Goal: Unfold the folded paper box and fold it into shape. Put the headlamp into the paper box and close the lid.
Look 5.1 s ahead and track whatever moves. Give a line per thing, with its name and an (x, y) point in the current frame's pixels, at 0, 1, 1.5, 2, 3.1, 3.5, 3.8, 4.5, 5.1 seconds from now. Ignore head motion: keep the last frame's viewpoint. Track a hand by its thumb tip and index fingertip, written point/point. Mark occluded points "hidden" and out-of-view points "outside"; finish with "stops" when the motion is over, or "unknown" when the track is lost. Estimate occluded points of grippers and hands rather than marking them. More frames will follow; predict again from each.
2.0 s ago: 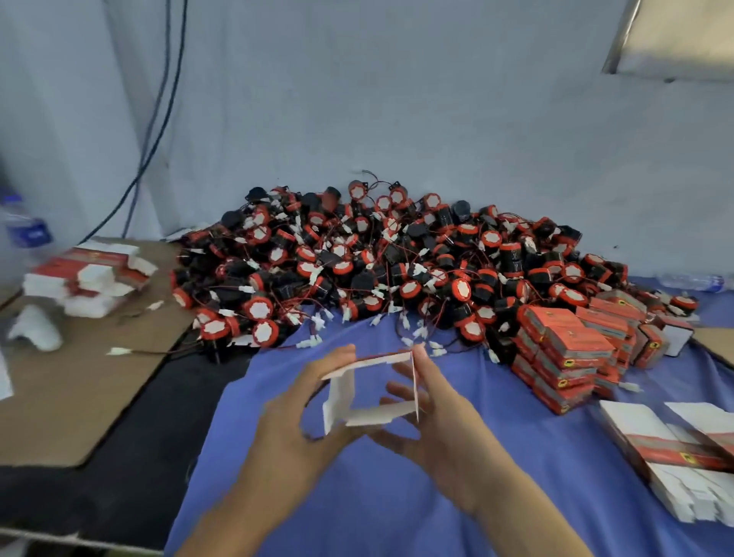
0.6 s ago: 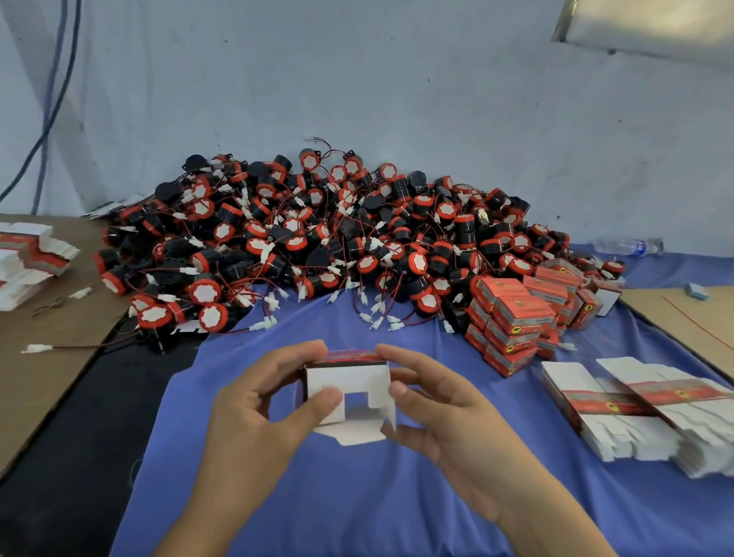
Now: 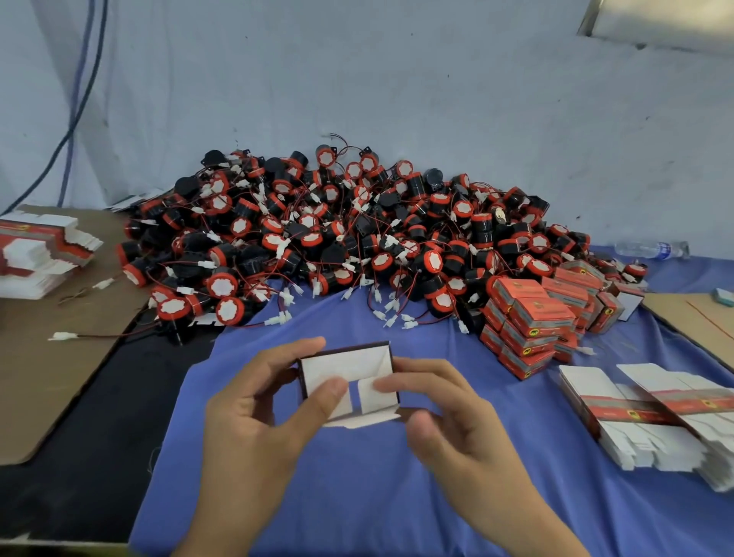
red and white paper box: (349, 385) (379, 416) (374, 426) (399, 401) (374, 423) (373, 416) stops
red and black headlamp: (431, 262) (431, 262) (431, 262) (431, 262) (431, 262) (431, 262) (429, 258) (361, 235) (373, 406)
left hand: (351, 394)/(321, 349) (358, 405)/(351, 388) (347, 415)/(356, 394) (371, 426)/(362, 377) (345, 446)/(337, 401) (400, 284)/(406, 270) (408, 267)/(420, 248) (376, 257)/(363, 222) (381, 440)/(381, 407)
right hand: (403, 394)/(379, 381) (374, 411)/(420, 358) (370, 438)/(415, 363) (356, 447)/(423, 348) (427, 401)/(407, 397) (420, 296)/(433, 273) (422, 274)/(429, 261) (451, 301)/(440, 323) (419, 360)/(417, 352)

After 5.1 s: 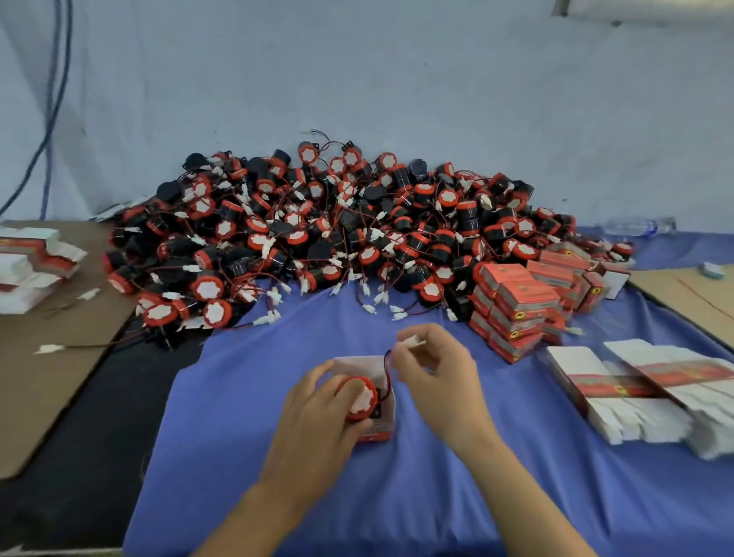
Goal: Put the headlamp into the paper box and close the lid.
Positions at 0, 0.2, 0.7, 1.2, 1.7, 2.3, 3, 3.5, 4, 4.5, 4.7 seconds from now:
red and white paper box: (369, 408) (361, 406) (360, 382) (361, 382) (364, 384) (358, 390) (356, 423) (353, 425) (351, 420) (353, 422) (374, 413)
left hand: (369, 430)/(367, 398) (363, 424)/(357, 401) (353, 445)/(350, 408) (348, 447)/(351, 402) (356, 442)/(356, 395) (356, 448)/(364, 415) (331, 430)/(333, 397) (344, 432)/(343, 400) (334, 442)/(341, 412) (334, 454)/(320, 407) (361, 448)/(354, 390)
right hand: (402, 349)/(398, 341) (378, 371)/(378, 365) (343, 385)/(344, 391) (337, 397)/(339, 404) (336, 398)/(337, 405) (369, 372)/(360, 371) (366, 421)/(364, 398) (367, 421)/(364, 392) (360, 438)/(350, 405) (376, 458)/(361, 407) (401, 442)/(394, 404)

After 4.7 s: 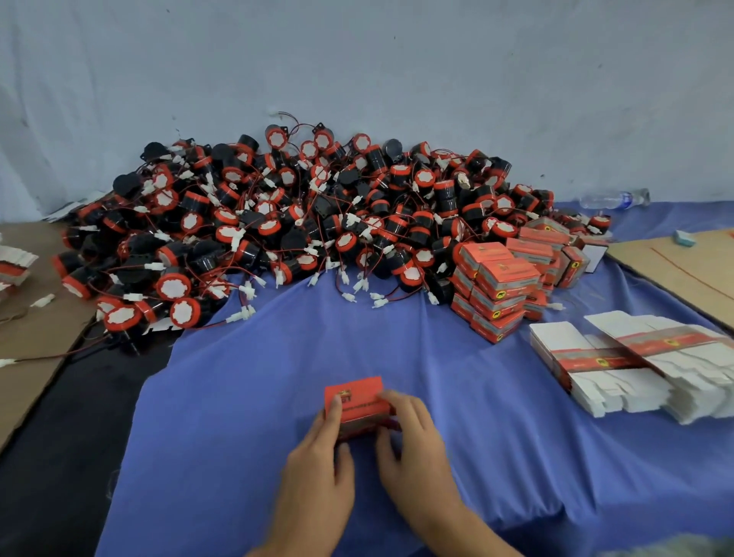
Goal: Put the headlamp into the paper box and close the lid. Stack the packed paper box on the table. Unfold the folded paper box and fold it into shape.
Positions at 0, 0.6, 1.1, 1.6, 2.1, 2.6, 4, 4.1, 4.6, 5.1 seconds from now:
red and white paper box: (357, 405) (447, 309) stops
red and white paper box: (587, 359) (587, 359) (587, 359) (585, 357) (568, 355) (394, 378) (317, 460) (319, 470) (311, 456) (300, 456)
left hand: (344, 443)/(333, 384) (433, 335)/(433, 308) (432, 335)/(432, 310) (586, 361)/(558, 348) (552, 365)/(549, 364) (378, 415)/(381, 375) outside/(286, 397) (270, 481)/(277, 394) (282, 454)/(278, 405) (270, 448)/(272, 426)
right hand: (385, 433)/(376, 395) (427, 344)/(451, 307) (438, 336)/(450, 304) (588, 384)/(588, 373) (614, 389)/(605, 348) (372, 390)/(392, 380) (344, 442)/(331, 420) (334, 451)/(326, 426) (343, 452)/(349, 392) (321, 519)/(335, 457)

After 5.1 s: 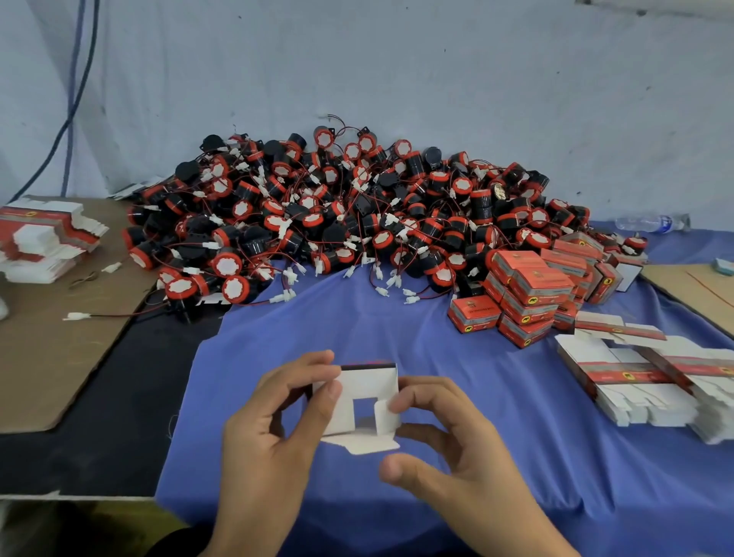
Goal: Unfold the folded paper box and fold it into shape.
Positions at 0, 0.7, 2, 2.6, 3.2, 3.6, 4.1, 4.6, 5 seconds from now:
red and white paper box: (358, 404) (367, 420) (391, 425) (401, 444) (377, 461) (367, 453) (348, 434) (355, 439) (371, 445)
left hand: (334, 393)/(338, 375) (371, 426)/(354, 376) (368, 412)/(360, 377) (376, 437)/(395, 401) (384, 446)/(385, 404) (374, 437)/(377, 403) (354, 433)/(353, 387) (366, 438)/(383, 398) (406, 484)/(392, 388)
right hand: (383, 447)/(388, 408) (378, 428)/(409, 397) (379, 442)/(417, 361) (367, 470)/(373, 410) (394, 451)/(403, 397) (378, 436)/(382, 403) (388, 443)/(377, 423) (376, 458)/(388, 442) (383, 448)/(404, 417)

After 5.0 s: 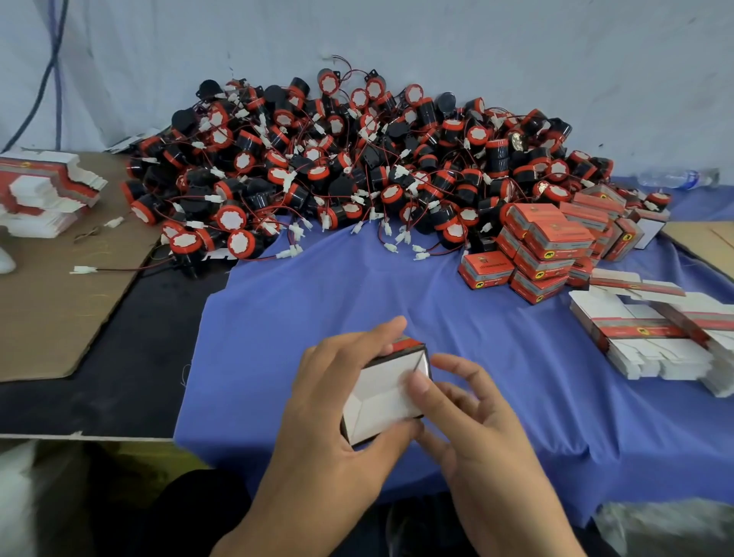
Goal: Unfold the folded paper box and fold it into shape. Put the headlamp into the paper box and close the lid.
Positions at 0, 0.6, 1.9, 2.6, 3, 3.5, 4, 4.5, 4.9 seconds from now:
red and white paper box: (384, 390) (394, 406) (378, 364) (374, 358) stops
red and black headlamp: (333, 216) (333, 216) (333, 216) (333, 216) (327, 211) (332, 211) (358, 249) (370, 356) (372, 362)
left hand: (421, 426)/(410, 330) (438, 440)/(414, 351) (372, 395)/(350, 338) (331, 273)/(336, 262) (328, 220)/(330, 214) (344, 215)/(330, 205) (367, 270)/(357, 229) (368, 377)/(377, 341) (365, 383)/(374, 366)
right hand: (397, 391)/(417, 364) (409, 385)/(363, 360) (405, 381)/(398, 367) (395, 302)/(388, 270) (341, 225)/(343, 200) (345, 226)/(343, 199) (412, 220)/(411, 219) (409, 323)/(421, 340) (397, 335)/(395, 339)

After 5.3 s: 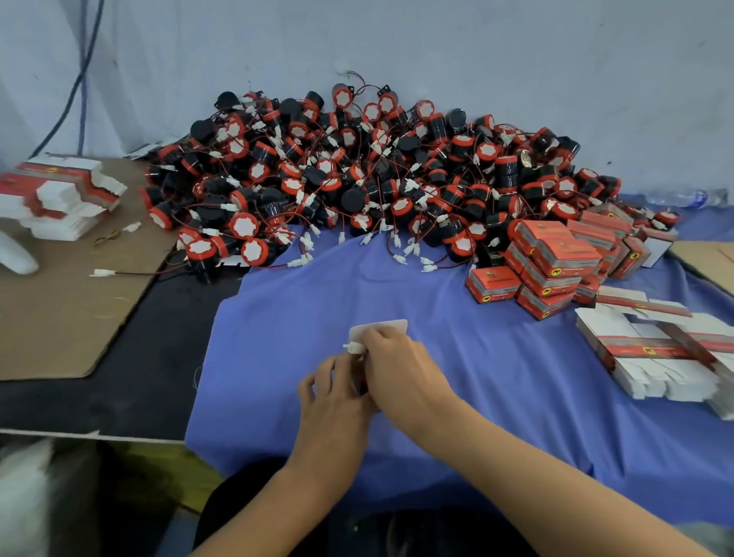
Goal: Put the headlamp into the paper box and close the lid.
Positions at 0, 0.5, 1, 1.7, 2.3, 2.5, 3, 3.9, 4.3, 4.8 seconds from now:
red and white paper box: (374, 354) (377, 358) (370, 367) (373, 365) (399, 369) (400, 371) (399, 375) (392, 388) stops
red and black headlamp: (379, 374) (375, 376) (362, 369) (380, 374) (396, 379) (396, 379) hidden hidden hidden hidden
left hand: (364, 412)/(382, 387) (363, 402)/(372, 388) (345, 400)/(342, 379) (342, 369)/(334, 349) (364, 376)/(371, 369) (366, 364)/(368, 381) (379, 369)/(390, 350) (376, 393)/(386, 366) (372, 395)/(381, 368) (367, 389)/(372, 380)
right hand: (373, 351)/(362, 350) (358, 368)/(363, 385) (352, 373)/(359, 368) (348, 373)/(346, 364) (414, 359)/(424, 349) (425, 359)/(446, 361) (418, 373)/(430, 348) (401, 394)/(394, 368) (402, 396)/(393, 367) (404, 385)/(396, 369)

